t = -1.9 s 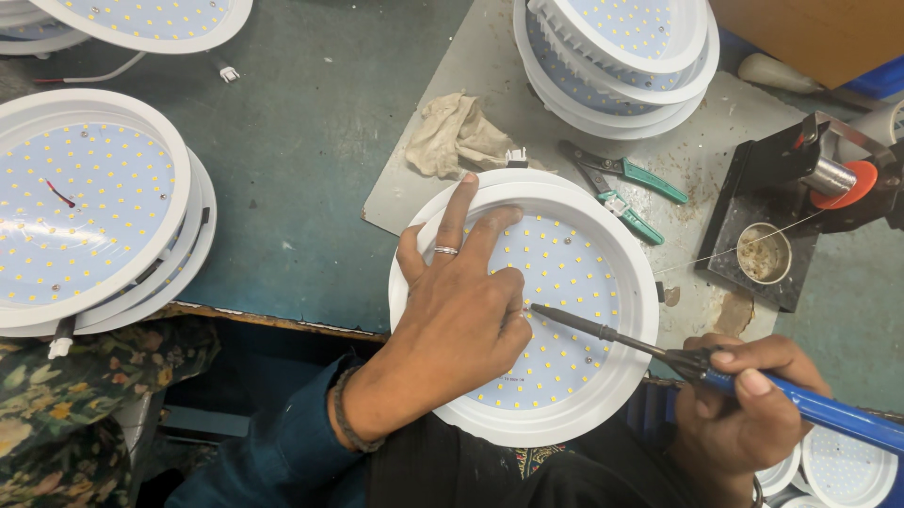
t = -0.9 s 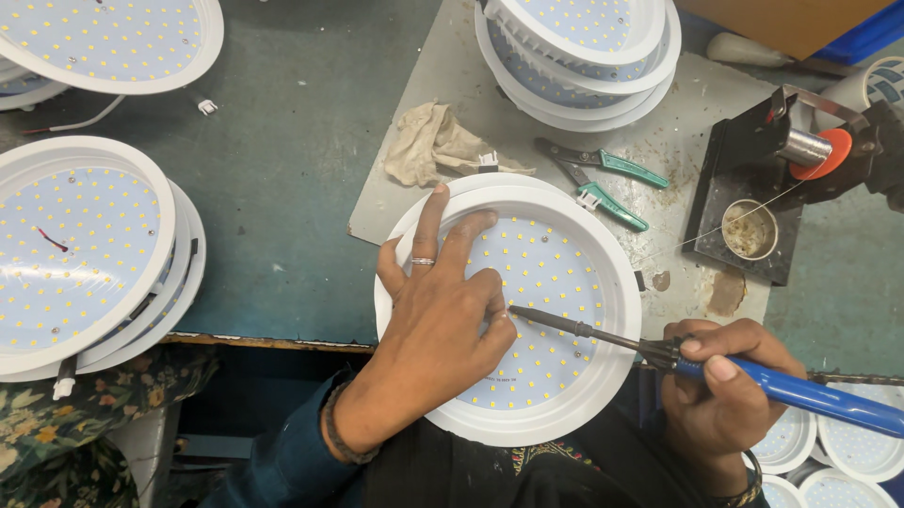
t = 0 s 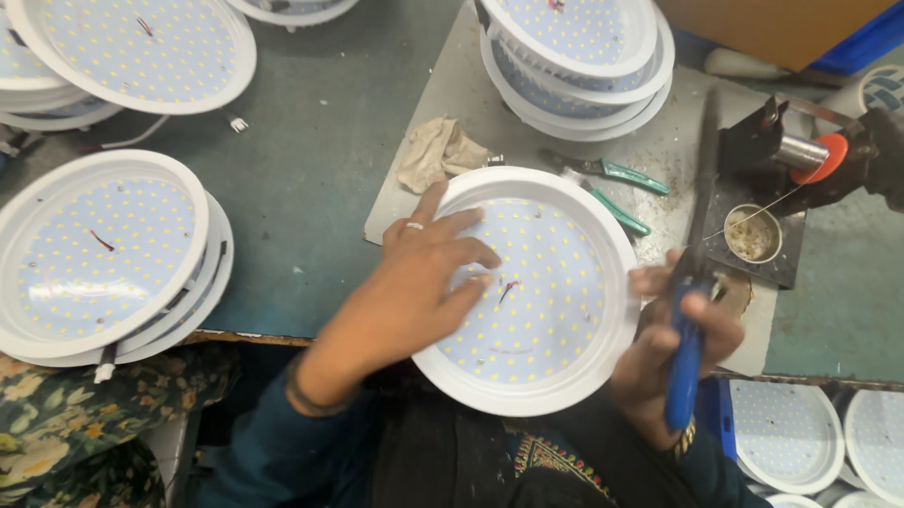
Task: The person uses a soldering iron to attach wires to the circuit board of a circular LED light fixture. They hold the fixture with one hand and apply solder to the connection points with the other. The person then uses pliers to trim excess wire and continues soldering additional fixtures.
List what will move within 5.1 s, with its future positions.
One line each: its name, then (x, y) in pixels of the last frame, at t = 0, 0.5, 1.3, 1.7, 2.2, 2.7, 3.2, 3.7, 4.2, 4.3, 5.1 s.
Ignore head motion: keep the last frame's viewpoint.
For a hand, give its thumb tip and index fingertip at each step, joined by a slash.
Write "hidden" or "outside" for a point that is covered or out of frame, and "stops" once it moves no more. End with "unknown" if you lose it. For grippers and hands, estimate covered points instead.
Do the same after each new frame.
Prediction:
blue-handled soldering iron: (694, 275) (773, 223) (692, 295) (707, 283) (712, 284) (714, 285) (710, 283) (710, 278) (709, 281) (712, 280) (762, 329)
round white LED fixture: (517, 291) (545, 291) (543, 300) (540, 290) (541, 286) (542, 284) (539, 281) (539, 281) (537, 281) (537, 281) (529, 282)
left hand: (489, 287)/(490, 273) (479, 418)/(460, 380) (516, 276)/(527, 249) (533, 308)/(521, 291) (528, 297)/(518, 289) (520, 298)/(535, 284) (534, 300)/(529, 297) (524, 294)/(515, 294) (520, 298)/(521, 293) (519, 294)/(517, 293) (519, 295)/(513, 290)
right hand: (663, 343)/(692, 297) (745, 280)/(766, 235) (597, 335)/(691, 294) (608, 324)/(703, 294) (610, 325)/(704, 303) (611, 325)/(703, 305) (612, 325)/(696, 303) (613, 324)/(697, 301) (614, 319)/(702, 297) (617, 318)/(705, 301) (770, 384)/(819, 320)

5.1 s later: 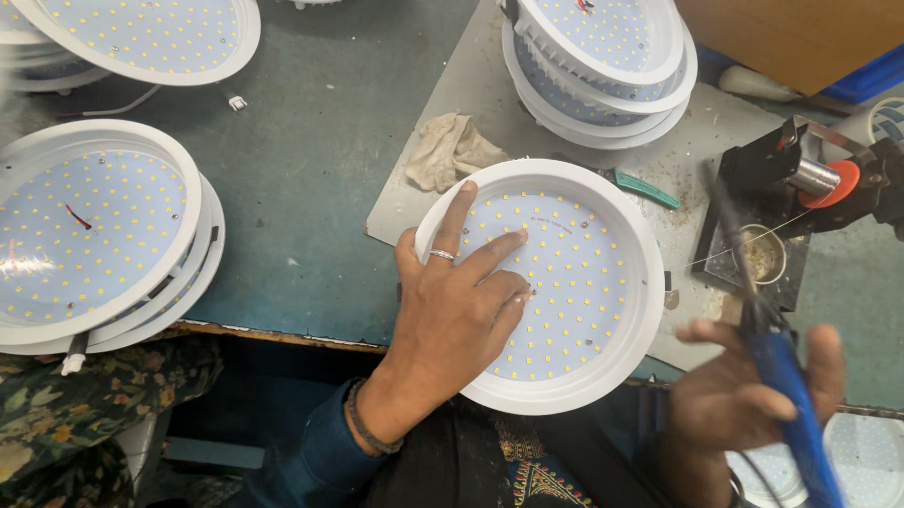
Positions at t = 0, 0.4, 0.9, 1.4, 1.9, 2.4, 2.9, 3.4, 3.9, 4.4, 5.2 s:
blue-handled soldering iron: (770, 346) (745, 381) (726, 370) (740, 370) (746, 373) (680, 343) (685, 333) (685, 305) (671, 283) (669, 288) (676, 290)
round white LED fixture: (537, 286) (533, 290) (526, 293) (521, 294) (517, 294) (527, 293) (588, 93) outside (623, 18) stops
left hand: (524, 300)/(517, 295) (522, 301)/(518, 296) (520, 302)/(515, 297) (517, 300)/(515, 293) (517, 298)/(511, 293) (489, 268)/(496, 228) (458, 9)/outside outside (524, 287)/(531, 276) (532, 265)/(534, 258) (534, 293)/(528, 288)
right hand: (780, 401)/(826, 338) (776, 390)/(788, 386) (742, 372)/(801, 359) (764, 368)/(814, 357) (763, 370)/(804, 368) (662, 378)/(690, 346) (602, 366)/(671, 346) (596, 335)/(677, 320) (587, 331)/(659, 296) (594, 336)/(662, 300) (599, 335)/(666, 303)

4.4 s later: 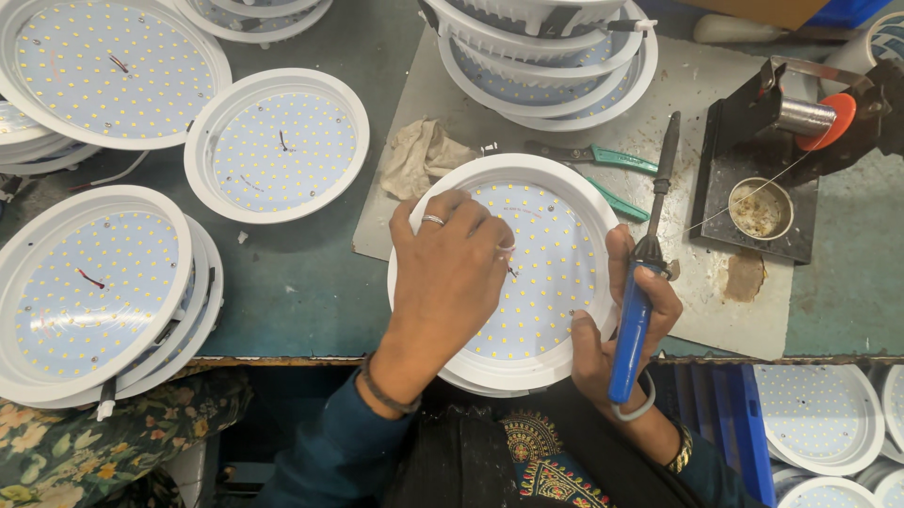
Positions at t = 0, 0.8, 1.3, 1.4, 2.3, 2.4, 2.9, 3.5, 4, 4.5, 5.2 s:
blue-handled soldering iron: (647, 261) (652, 262) (659, 262) (658, 260) (828, 380) (836, 383) (814, 355) (804, 340) (877, 383) (714, 324) (736, 334)
left hand: (506, 256)/(506, 248) (510, 283)/(503, 279) stops
right hand: (583, 317)/(635, 275) (586, 316)/(638, 278) (590, 316)/(647, 277) (587, 314)/(646, 277) (862, 388)/(844, 366) (862, 381)/(841, 371) (834, 349)/(820, 341) (819, 333)/(806, 326) outside/(900, 376) (728, 320)/(715, 310) (752, 334)/(772, 316)

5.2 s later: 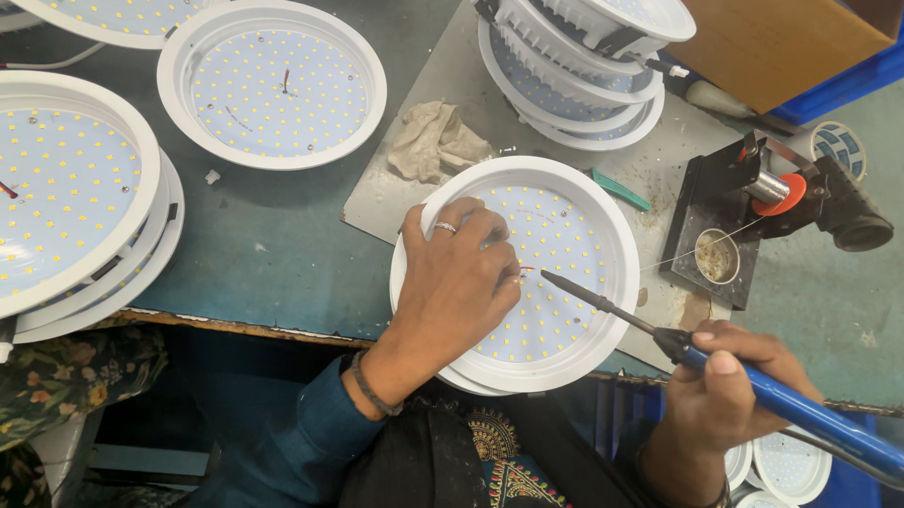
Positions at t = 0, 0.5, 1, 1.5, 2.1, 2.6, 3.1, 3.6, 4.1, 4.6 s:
blue-handled soldering iron: (706, 360) (689, 357) (684, 349) (698, 352) (693, 355) (703, 323) (648, 295) (665, 269) (611, 305) (610, 310)
round white LED fixture: (521, 274) (519, 274) (519, 274) (519, 274) (518, 272) (518, 275) (511, 281) (503, 293) stops
left hand: (511, 283)/(504, 280) (511, 283)/(503, 278) (508, 284)/(505, 276) (508, 285)/(503, 279) (510, 282)/(504, 276) (508, 282)/(507, 273) (483, 406)/(468, 366) (450, 203)/(504, 178) (472, 284)/(487, 272) (493, 316)/(504, 299)
right hand: (723, 360)/(734, 347) (701, 354)/(698, 341) (696, 345)/(685, 336) (708, 350)/(700, 341) (707, 349)/(706, 338) (731, 338)/(727, 297) (635, 356)/(663, 299) (635, 328)/(663, 285) (568, 344)/(606, 321) (567, 351)/(606, 327)

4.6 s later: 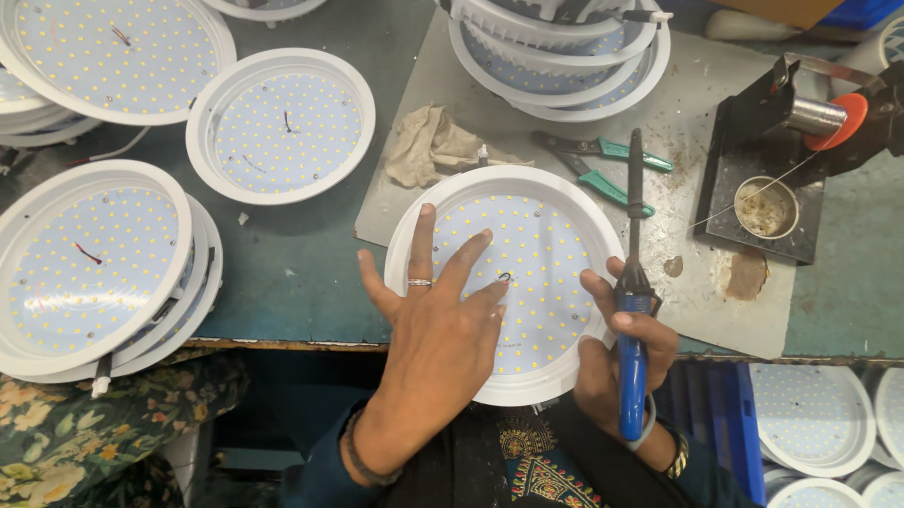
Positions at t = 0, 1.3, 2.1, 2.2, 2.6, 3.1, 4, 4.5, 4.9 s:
blue-handled soldering iron: (633, 294) (625, 300) (623, 301) (623, 301) (618, 303) (615, 311) (626, 313) (637, 310) (703, 315)
left hand: (493, 317)/(504, 298) (518, 303)/(509, 298) (516, 292)/(507, 283) (511, 289)/(509, 277) (500, 298)/(516, 289) (504, 318)/(497, 313) (504, 319)/(495, 319) (503, 317)/(489, 317) (499, 317)/(485, 315)
right hand: (595, 340)/(621, 315) (594, 341)/(613, 321) (594, 345)/(615, 325) (593, 345)/(616, 325) (590, 343)/(609, 327) (590, 343)/(607, 338) (596, 346)/(617, 340) (605, 343)/(638, 331) (683, 359)/(699, 336)

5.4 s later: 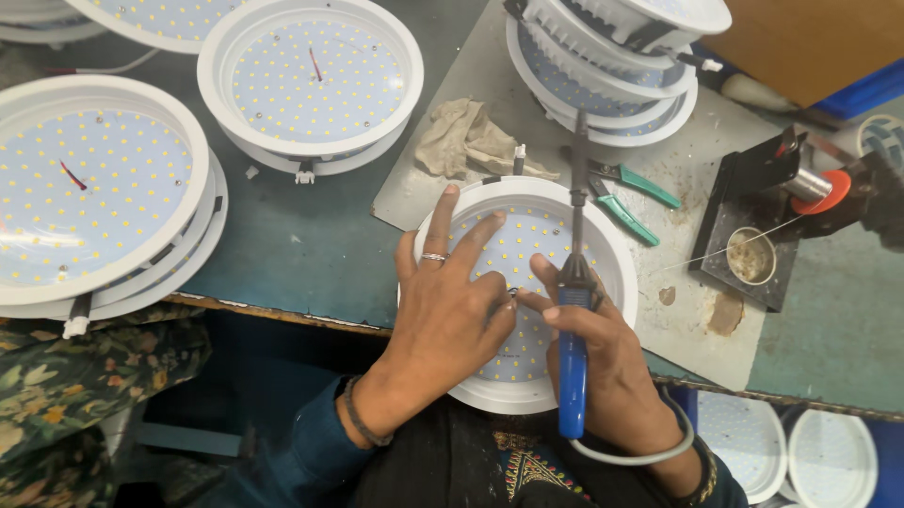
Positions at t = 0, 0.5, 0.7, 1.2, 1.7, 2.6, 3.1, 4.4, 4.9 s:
blue-handled soldering iron: (575, 282) (553, 262) (650, 273) (715, 373) (701, 368) (711, 363) (701, 367) outside outside
round white LED fixture: (520, 294) (519, 292) (518, 293) (520, 292) (519, 292) (521, 290) (518, 290) (560, 304) outside
left hand: (507, 306)/(490, 300) (505, 312)/(496, 300) (512, 304)/(491, 300) (510, 304)/(491, 300) (508, 304)/(494, 301) (508, 304)/(497, 297) (507, 303)/(496, 298) (517, 213)/(506, 179) outside
right hand: (555, 341)/(553, 311) (543, 325)/(543, 287) (603, 306)/(635, 284) (738, 369)/(763, 373) (714, 362)/(774, 338) (733, 359)/(791, 343) (718, 361)/(781, 343) (867, 320)/outside (591, 368)/(640, 319)

